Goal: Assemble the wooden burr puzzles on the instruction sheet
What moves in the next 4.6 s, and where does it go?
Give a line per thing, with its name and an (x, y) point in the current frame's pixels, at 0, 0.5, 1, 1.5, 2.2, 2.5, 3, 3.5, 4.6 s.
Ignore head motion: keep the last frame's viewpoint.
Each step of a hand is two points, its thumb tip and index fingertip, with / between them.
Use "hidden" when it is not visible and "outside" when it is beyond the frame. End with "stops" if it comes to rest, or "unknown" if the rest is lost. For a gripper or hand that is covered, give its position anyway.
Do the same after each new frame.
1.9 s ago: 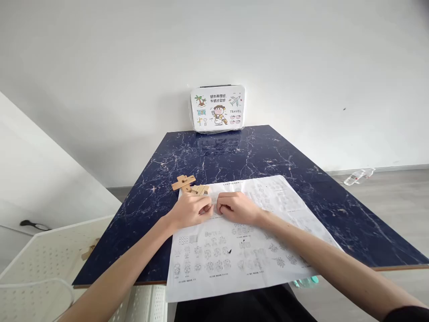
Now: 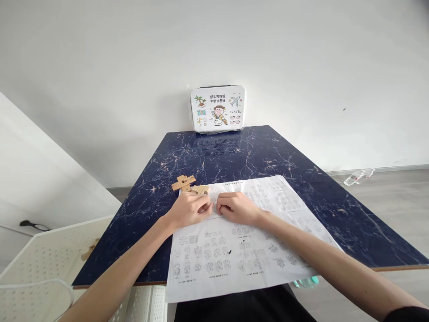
flat brown wooden piece with side notch: (184, 182) (184, 182) (184, 182) (187, 182) (189, 182) (203, 192) (211, 185) (211, 183) (212, 181)
flat brown slotted wooden piece: (182, 179) (182, 179) (182, 179) (182, 179) (182, 179) (183, 180) (185, 182) (184, 184) (195, 172)
left hand: (209, 203)/(204, 211) (209, 203)/(203, 211) (208, 198)/(201, 207) (181, 173)/(176, 176) (178, 168)/(176, 174) (191, 175)/(189, 180) (183, 173)/(185, 177) (177, 183)/(189, 180) (197, 176)/(200, 174)
right hand: (224, 206)/(221, 215) (224, 206)/(221, 215) (224, 207)/(221, 215) (225, 207)/(222, 216) (225, 205)/(221, 215) (215, 197)/(215, 203) (218, 187)/(223, 198) (220, 184)/(223, 195) (220, 183)/(222, 193)

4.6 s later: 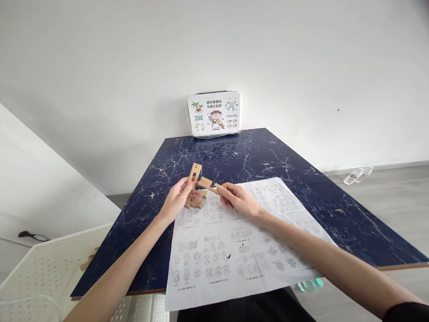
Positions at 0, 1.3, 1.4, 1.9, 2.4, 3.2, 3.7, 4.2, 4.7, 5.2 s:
flat brown slotted wooden piece: (193, 177) (202, 178) (202, 178) (203, 178) (202, 177) (201, 179) (200, 178) (202, 181) stops
left hand: (195, 182)/(198, 179) (199, 191)/(201, 175) (199, 191)/(201, 175) (197, 192)/(200, 176) (200, 192)/(200, 174) (199, 194)/(200, 175) (199, 195)/(202, 175) (201, 197)/(204, 178) (201, 196)/(204, 177) (204, 198)/(209, 180)
right hand: (218, 187)/(220, 197) (218, 187)/(220, 196) (218, 188)/(220, 197) (217, 189)/(218, 198) (215, 191)/(216, 197) (216, 192)/(219, 202) (216, 193)/(218, 203) (215, 195)/(214, 202) stops

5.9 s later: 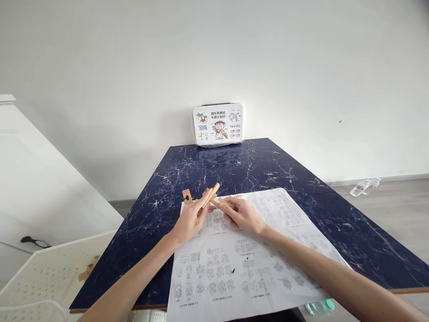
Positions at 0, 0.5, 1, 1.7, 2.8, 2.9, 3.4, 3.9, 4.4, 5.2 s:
flat brown wooden piece with side notch: (214, 201) (214, 203) (214, 201) (214, 197) (218, 193) (218, 193) (218, 194) (215, 195) (215, 197) (204, 200)
flat brown slotted wooden piece: (187, 196) (187, 196) (187, 196) (187, 196) (187, 196) (188, 200) (190, 193) (186, 189) (210, 201) (219, 203)
left hand: (209, 207)/(214, 186) (209, 210)/(216, 190) (211, 208)/(218, 188) (212, 209)/(215, 188) (180, 199)/(193, 193) (182, 198)/(193, 193) (184, 195)/(186, 192) (180, 189)/(179, 192) (213, 201)/(210, 199) (199, 189)/(203, 198)
right hand: (220, 204)/(216, 210) (220, 206)/(223, 218) (220, 204)/(219, 213) (218, 203)/(214, 210) (223, 198)/(224, 208) (223, 197)/(224, 207) (222, 197)/(226, 209) (221, 200)/(221, 209) (221, 203)/(213, 207) (225, 196)/(223, 202)

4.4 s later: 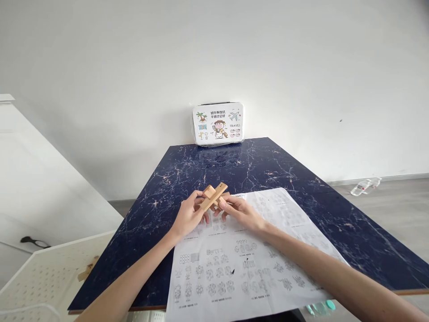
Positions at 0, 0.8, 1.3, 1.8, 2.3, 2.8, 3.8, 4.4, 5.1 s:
flat brown wooden piece with side notch: (214, 197) (203, 200) (201, 201) (202, 206) (212, 220) (211, 223) (209, 223) (207, 225) (208, 228)
flat brown slotted wooden piece: (214, 198) (202, 195) (199, 196) (202, 199) (207, 211) (207, 214) (209, 212) (207, 215) (209, 221)
flat brown slotted wooden piece: (209, 201) (218, 203) (231, 194) (226, 194) (218, 204) (217, 206) (207, 214) (206, 217) (206, 222)
left hand: (212, 201)/(209, 199) (199, 189)/(203, 198) (198, 189)/(204, 196) (201, 191)/(202, 201) (212, 200)/(214, 209) (211, 202)/(215, 209) (210, 200)/(210, 210) (207, 201)/(211, 210) (209, 202)/(216, 211)
right hand: (220, 203)/(213, 207) (224, 196)/(222, 202) (226, 196)/(230, 181) (229, 191)/(227, 200) (223, 201)/(218, 206) (224, 203)/(218, 206) (217, 214)/(218, 212) (216, 216)/(216, 214) (218, 222)/(216, 218)

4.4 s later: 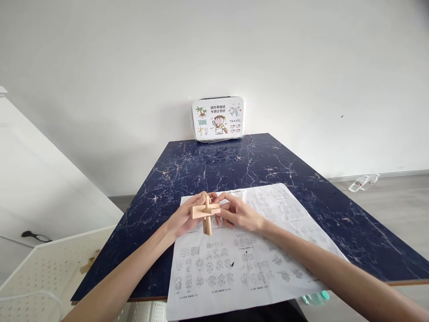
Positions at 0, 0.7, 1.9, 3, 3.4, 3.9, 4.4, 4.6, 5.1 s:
flat brown wooden piece with side notch: (207, 219) (208, 222) (253, 174) (256, 178) stops
flat brown slotted wooden piece: (207, 209) (208, 216) (261, 173) (256, 178) stops
flat brown slotted wooden piece: (206, 211) (206, 216) (251, 173) (254, 176) stops
pale notched wooden bar: hidden hidden (201, 206) (222, 189) stops
pale notched wooden bar: hidden hidden (201, 198) (197, 192) (203, 189) (202, 188) (199, 193) stops
left hand: (207, 196)/(211, 204) (209, 197)/(215, 205) (202, 219)/(203, 191) (198, 194)/(196, 194) (200, 187)/(204, 192) (199, 187)/(202, 187) (211, 206)/(208, 200) (211, 204)/(208, 201) (209, 193)/(216, 192)
right hand: (215, 210)/(216, 209) (218, 216)/(215, 213) (249, 178)/(253, 173) (225, 189)/(224, 194) (229, 186)/(224, 194) stops

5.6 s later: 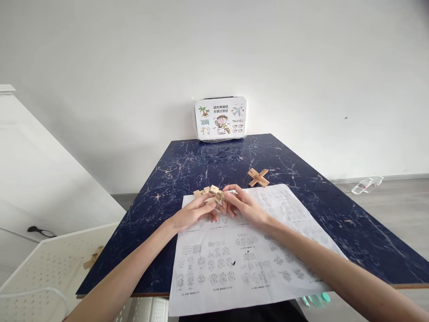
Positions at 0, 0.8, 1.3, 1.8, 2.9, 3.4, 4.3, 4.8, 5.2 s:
pale notched wooden bar: (219, 192) (217, 198) (217, 199) (216, 198) (216, 197) (217, 198) (189, 179) (204, 186) (205, 186)
pale notched wooden bar: (200, 192) (200, 192) (200, 192) (200, 192) (200, 192) (200, 192) (200, 192) (218, 199) (221, 194)
pale notched wooden bar: (214, 199) (214, 201) (214, 202) (214, 202) (214, 201) (215, 203) (191, 183) (204, 190) (206, 191)
left hand: (217, 204)/(225, 199) (220, 213)/(219, 190) (221, 216)/(219, 189) (223, 215)/(219, 190) (222, 211)/(217, 189) (223, 218)/(220, 191) (201, 184)/(191, 176) (212, 194)/(206, 182) (216, 200)/(206, 180)
right hand: (226, 192)/(223, 194) (223, 198)/(222, 197) (222, 198)/(224, 206) (222, 198)/(226, 206) (221, 202)/(223, 201) (221, 199)/(225, 204) (221, 200)/(221, 201) (219, 211)/(217, 199) (224, 195)/(224, 193)

